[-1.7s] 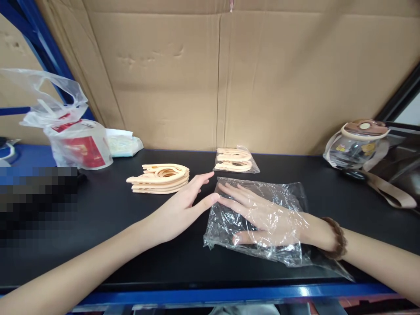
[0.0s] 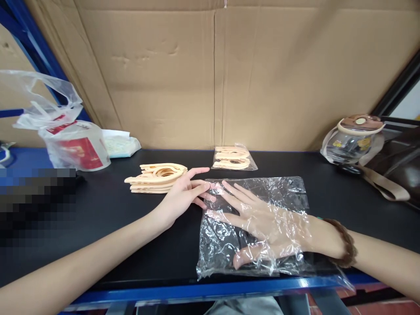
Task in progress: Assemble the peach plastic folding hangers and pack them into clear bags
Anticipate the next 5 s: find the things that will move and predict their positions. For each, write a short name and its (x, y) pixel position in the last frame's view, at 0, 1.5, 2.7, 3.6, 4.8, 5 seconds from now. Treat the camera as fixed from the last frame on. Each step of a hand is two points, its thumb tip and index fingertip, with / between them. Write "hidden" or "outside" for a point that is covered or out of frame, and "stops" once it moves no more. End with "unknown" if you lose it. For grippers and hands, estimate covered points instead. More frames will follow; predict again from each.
clear plastic bag: (253, 227) (250, 224) (249, 216) (252, 221) stops
peach folding hanger: (159, 171) (159, 171) (159, 171) (158, 170) (333, 190) (334, 203)
left hand: (213, 184)/(210, 170) (223, 189)/(219, 168) (213, 185)/(208, 169) (154, 178)/(163, 162) (237, 210)/(237, 174) (226, 219)/(229, 183)
right hand: (237, 271)/(209, 210) (229, 239)/(211, 201) (282, 224)/(259, 202) (316, 199)/(303, 202) (329, 208)/(325, 175) (339, 218)/(330, 187)

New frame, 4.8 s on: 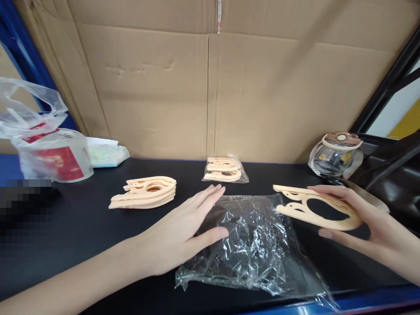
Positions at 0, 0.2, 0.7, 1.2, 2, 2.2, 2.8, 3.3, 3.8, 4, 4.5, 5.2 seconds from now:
clear plastic bag: (241, 242) (241, 242) (243, 246) (242, 247) (241, 245) (236, 244) (234, 242) (232, 240) stops
peach folding hanger: (318, 207) (320, 220) (271, 222) (257, 219) (226, 216) (218, 216) (218, 214) stops
peach folding hanger: (146, 187) (146, 187) (146, 187) (146, 187) (146, 187) (146, 187) (146, 187) (146, 187) (147, 188) (153, 181) (249, 205) (300, 245)
left hand: (224, 229)/(226, 189) (213, 239)/(218, 198) (217, 244)/(220, 204) (218, 254)/(217, 204) (211, 245)/(210, 203) (209, 246)/(209, 205) (203, 224)/(217, 208) (202, 226)/(220, 215) (149, 195)/(154, 174) (157, 190)/(161, 171) (251, 237)/(249, 177) (203, 255)/(219, 220)
right hand: (316, 225)/(311, 192) (326, 236)/(316, 203) (286, 233)/(281, 215) (273, 233)/(255, 216) (256, 224)/(275, 221) (262, 231)/(271, 231) (270, 249)/(254, 235) (267, 215)/(282, 217) (283, 205)/(288, 206) (281, 208)/(284, 208) (256, 235)/(253, 186) (315, 268)/(297, 220)

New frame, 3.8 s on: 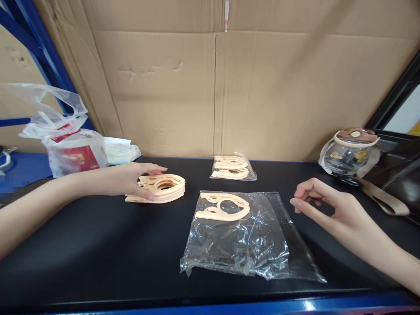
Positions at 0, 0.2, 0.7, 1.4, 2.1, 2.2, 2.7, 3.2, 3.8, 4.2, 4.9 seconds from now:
peach folding hanger: (159, 184) (165, 177) (259, 200) (310, 242) (273, 248) (272, 248) (249, 247) (228, 247) (218, 246) (226, 248) (226, 248)
peach folding hanger: (159, 191) (159, 191) (159, 191) (159, 191) (159, 191) (159, 191) (159, 191) (159, 191) (159, 191) (160, 187) (214, 180)
left hand: (161, 190)/(164, 171) (169, 185)/(171, 167) (261, 231)/(258, 173) (214, 246)/(228, 215) (219, 266)/(232, 217) (220, 265)/(233, 217) unknown
right hand: (293, 202)/(298, 202) (290, 204)/(293, 205) (266, 229)/(262, 182) (326, 264)/(306, 217) (306, 257)/(279, 221) (302, 259)/(275, 219) (280, 256)/(261, 208) (270, 246)/(252, 201) (279, 216)/(271, 194) (282, 205)/(277, 193) (253, 200)/(245, 173)

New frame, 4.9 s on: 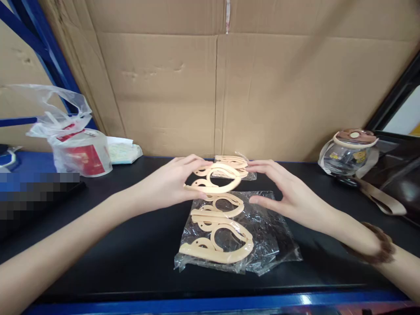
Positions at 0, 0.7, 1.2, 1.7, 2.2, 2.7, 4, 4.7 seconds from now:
clear plastic bag: (233, 230) (233, 230) (240, 232) (241, 232) (240, 232) (237, 230) (240, 233) (240, 233)
peach folding hanger: (215, 179) (304, 193) (269, 209) (236, 206) (227, 206) (227, 207) (226, 203) (226, 203)
peach folding hanger: (161, 191) (161, 191) (161, 191) (161, 191) (161, 191) (161, 191) (235, 198) (314, 219)
left hand: (209, 196)/(214, 167) (200, 222)/(211, 192) (206, 234)/(209, 198) (212, 221)/(216, 204) (223, 218)/(224, 196) (220, 212)/(231, 198) (226, 216)/(232, 176) (205, 260)/(215, 206)
right hand: (252, 199)/(245, 172) (313, 204)/(308, 177) (282, 222)/(272, 196) (256, 216)/(252, 184) (251, 209)/(247, 183) (257, 209)/(250, 183) (259, 228)/(250, 179) (328, 235)/(328, 196)

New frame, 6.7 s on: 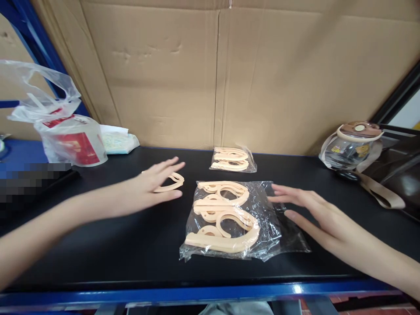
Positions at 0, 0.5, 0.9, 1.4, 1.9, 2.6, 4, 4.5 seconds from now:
clear plastic bag: (235, 219) (235, 219) (235, 219) (235, 219) (236, 220) (235, 219) (232, 231) (233, 225)
peach folding hanger: (164, 181) (190, 173) (261, 194) (317, 200) (270, 210) (242, 210) (233, 230) (234, 220)
left hand: (176, 197)/(183, 165) (180, 185)/(184, 164) (254, 218)/(256, 173) (221, 230)/(224, 178) (210, 236)/(216, 187) (213, 237)/(220, 190) (220, 183)/(217, 170) (205, 185)/(210, 192)
right hand: (288, 216)/(272, 193) (280, 204)/(268, 180) (272, 210)/(274, 154) (321, 215)/(316, 173) (282, 226)/(269, 187) (277, 217)/(266, 190) (260, 186)/(252, 167) (268, 196)/(265, 201)

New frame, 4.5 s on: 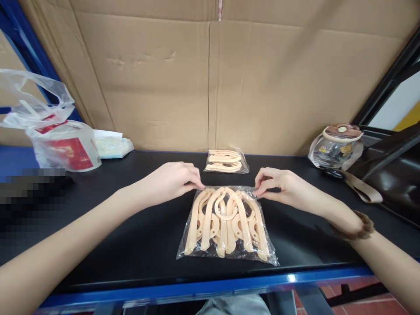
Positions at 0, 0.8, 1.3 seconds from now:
clear plastic bag: (226, 224) (226, 225) (231, 233)
left hand: (199, 187)/(204, 194) (190, 229)/(219, 200) (197, 222)/(223, 200)
right hand: (258, 195)/(256, 200) (252, 205)/(247, 198) (249, 203)/(238, 201)

